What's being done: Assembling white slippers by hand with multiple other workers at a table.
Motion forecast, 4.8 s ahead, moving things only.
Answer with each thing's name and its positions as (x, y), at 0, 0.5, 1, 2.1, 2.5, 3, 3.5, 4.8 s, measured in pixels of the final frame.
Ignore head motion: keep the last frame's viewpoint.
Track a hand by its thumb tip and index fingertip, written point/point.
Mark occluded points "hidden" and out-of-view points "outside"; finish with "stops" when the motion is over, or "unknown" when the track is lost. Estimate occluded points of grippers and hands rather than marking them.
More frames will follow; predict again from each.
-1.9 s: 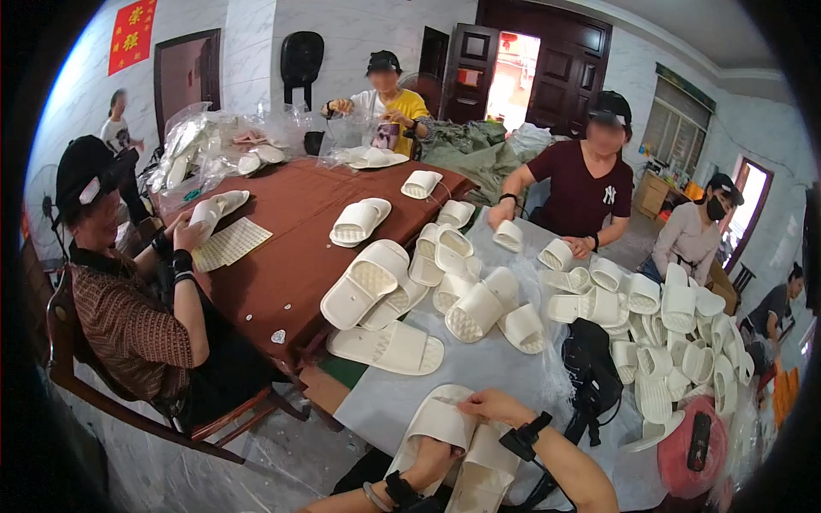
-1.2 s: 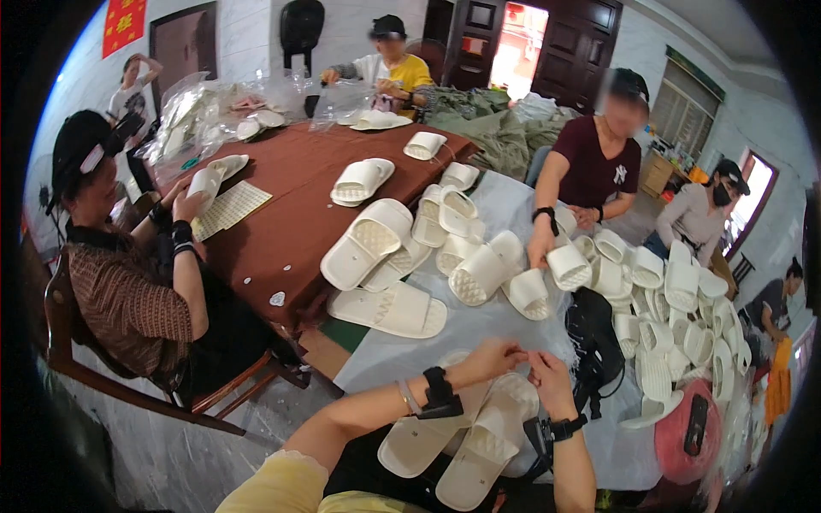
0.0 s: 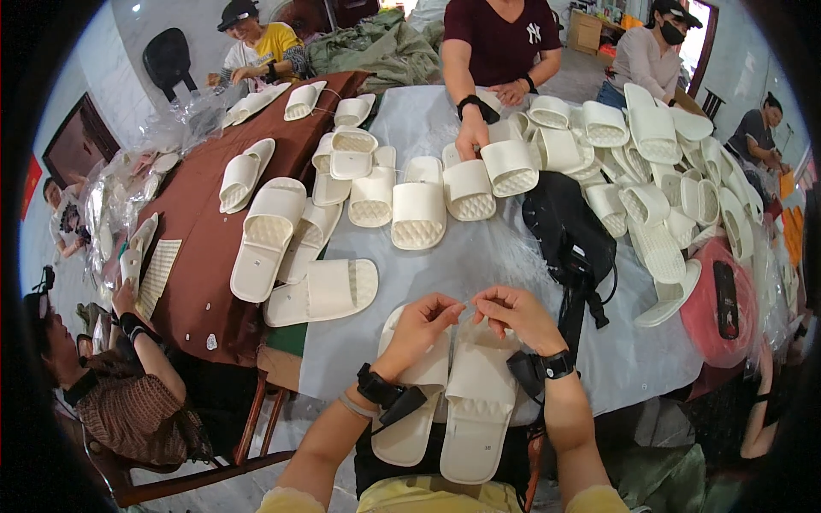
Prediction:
thin clear plastic loop fastener: (468, 304) (477, 313) (482, 312) (475, 316) (469, 314) (462, 316) (478, 319) (474, 318)
left hand: (458, 310)/(460, 310) (469, 313)/(470, 318) (475, 315)/(477, 315) (470, 320)/(470, 320) (462, 319)/(465, 317) (455, 318)/(456, 317) (470, 322)/(467, 318) (467, 318)/(465, 316)

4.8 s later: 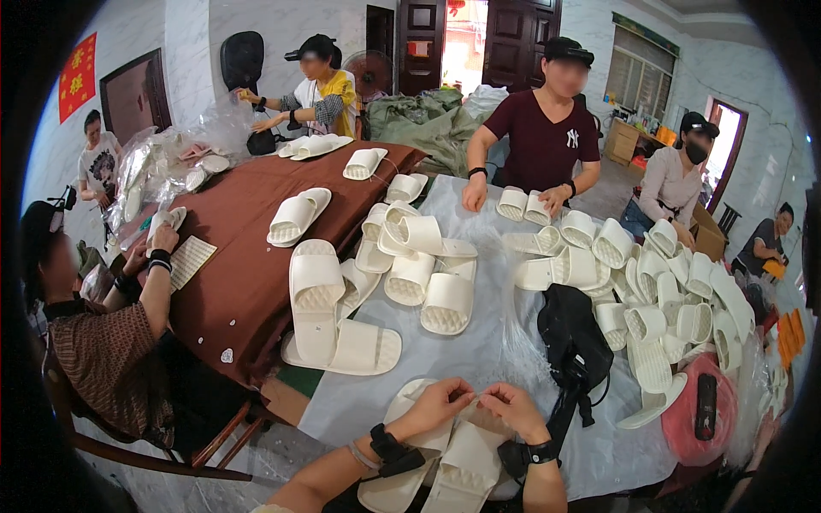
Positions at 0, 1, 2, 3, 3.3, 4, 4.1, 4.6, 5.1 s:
thin clear plastic loop fastener: (477, 398) (480, 397) hidden hidden hidden (467, 373) stops
left hand: (472, 396)/(470, 394) (475, 399)/(471, 397) (496, 387)/(494, 386) (494, 375)/(492, 370) (475, 353)/(474, 347) (461, 380)/(458, 375) (461, 378)/(459, 373) stops
right hand: (483, 399)/(482, 399) (488, 395)/(484, 397) (455, 390)/(450, 394) (483, 352)/(474, 357) (479, 340)/(470, 344) (474, 375)/(472, 374) stops

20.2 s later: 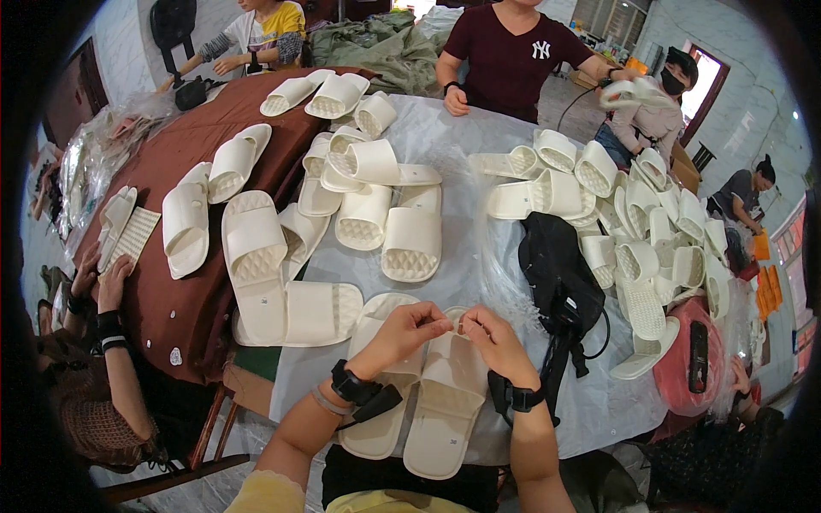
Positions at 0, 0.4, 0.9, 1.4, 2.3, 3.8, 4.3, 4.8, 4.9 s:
white slide slipper: (380, 378) (380, 378) (380, 378) (380, 378) (380, 378) (380, 378) (380, 378) (648, 301) (703, 252)
white slide slipper: (450, 391) (450, 391) (450, 391) (450, 391) (450, 391) (450, 391) (442, 398) (659, 222) (722, 201)
thin clear plastic loop fastener: (457, 324) (458, 315) (454, 319) (454, 324) (458, 314) (462, 302) hidden hidden hidden
left hand: (448, 324)/(444, 329) (448, 319)/(442, 325) (446, 323)/(441, 327) (449, 328)/(445, 331) (449, 324)/(445, 327) (445, 313)/(444, 297) (434, 317)/(439, 301) (338, 342)/(336, 336) (342, 361)/(339, 355)
right hand: (466, 325)/(465, 326) (477, 315)/(473, 315) (467, 326)/(466, 320) (461, 331)/(461, 326) (468, 323)/(468, 316) (466, 317)/(467, 306) (426, 364)/(424, 324) (709, 223)/(714, 211) (742, 227)/(755, 224)

